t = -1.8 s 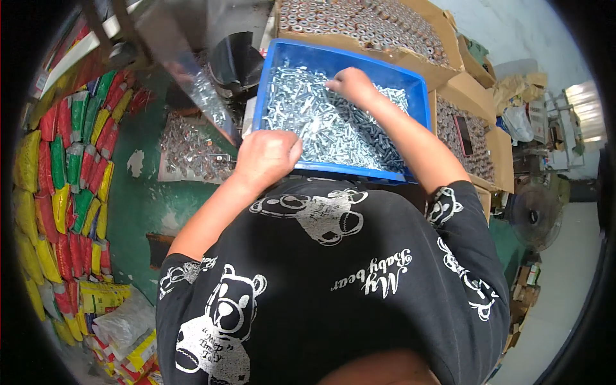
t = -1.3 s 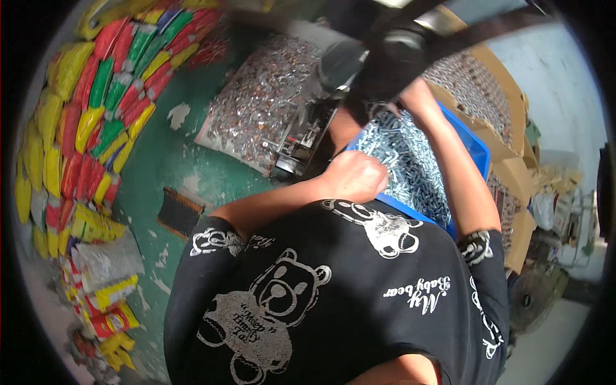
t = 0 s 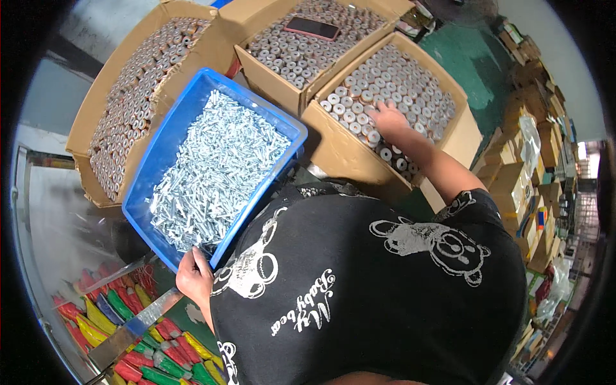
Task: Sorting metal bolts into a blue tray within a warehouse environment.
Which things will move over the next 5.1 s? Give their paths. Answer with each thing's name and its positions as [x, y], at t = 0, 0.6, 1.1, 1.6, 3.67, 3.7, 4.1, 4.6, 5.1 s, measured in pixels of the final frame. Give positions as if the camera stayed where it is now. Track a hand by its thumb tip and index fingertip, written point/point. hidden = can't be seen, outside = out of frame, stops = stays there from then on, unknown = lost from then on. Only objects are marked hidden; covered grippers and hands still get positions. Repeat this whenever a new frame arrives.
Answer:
handful of small metal rollers: hidden hidden [295, 25] [211, 24] [114, 218] [118, 224] hidden hidden hidden
left hand: [193, 250]/[197, 262] [196, 253]/[199, 265] [202, 250]/[204, 264] [207, 248]/[209, 260] [203, 246]/[207, 254] [202, 244]/[207, 252] [201, 245]/[204, 254] [196, 248]/[197, 260] [197, 247]/[198, 256]
right hand: [378, 121]/[376, 115] [307, 71]/[308, 65] [276, 14]/[273, 21] [203, 24]/[201, 20] [120, 222]/[116, 216] [121, 232]/[118, 226] [163, 192]/[154, 190] [236, 159]/[221, 158] [206, 142]/[201, 142]

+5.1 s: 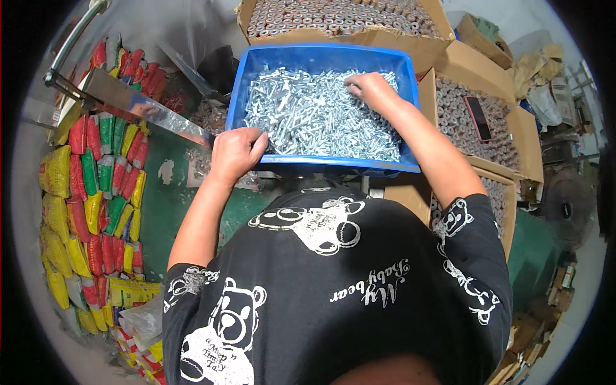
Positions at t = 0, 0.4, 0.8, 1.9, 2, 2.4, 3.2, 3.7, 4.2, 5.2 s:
handful of silver bolts: [352, 88] [347, 92] [341, 96] [235, 67] [220, 68] hidden hidden hidden hidden hidden
left hand: [265, 137]/[255, 142] [269, 138]/[264, 145] [279, 140]/[276, 145] [279, 142]/[269, 149] [278, 142]/[268, 149] [261, 135]/[256, 138] [428, 242]/[430, 260] [422, 250]/[421, 259] [418, 253]/[418, 265] [458, 221]/[470, 215]
right hand: [351, 92]/[347, 88] [332, 98]/[336, 97] [341, 97]/[347, 93] [232, 55]/[235, 58] [241, 46]/[243, 38] [455, 157]/[455, 148] [471, 247]/[483, 253] [464, 257]/[478, 258] [461, 262]/[473, 258] [460, 256]/[471, 255]

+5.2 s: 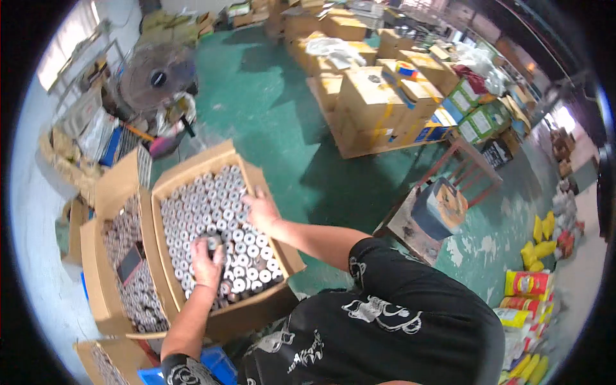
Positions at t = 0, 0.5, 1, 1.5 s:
round metal roller: [213, 243] [205, 229] hidden hidden
left hand: [219, 253]/[206, 243] [206, 241]/[193, 229] [183, 323]/[172, 314] outside
right hand: [250, 212]/[242, 199] [239, 231]/[231, 222] [236, 273]/[223, 271] [146, 272]/[148, 270]

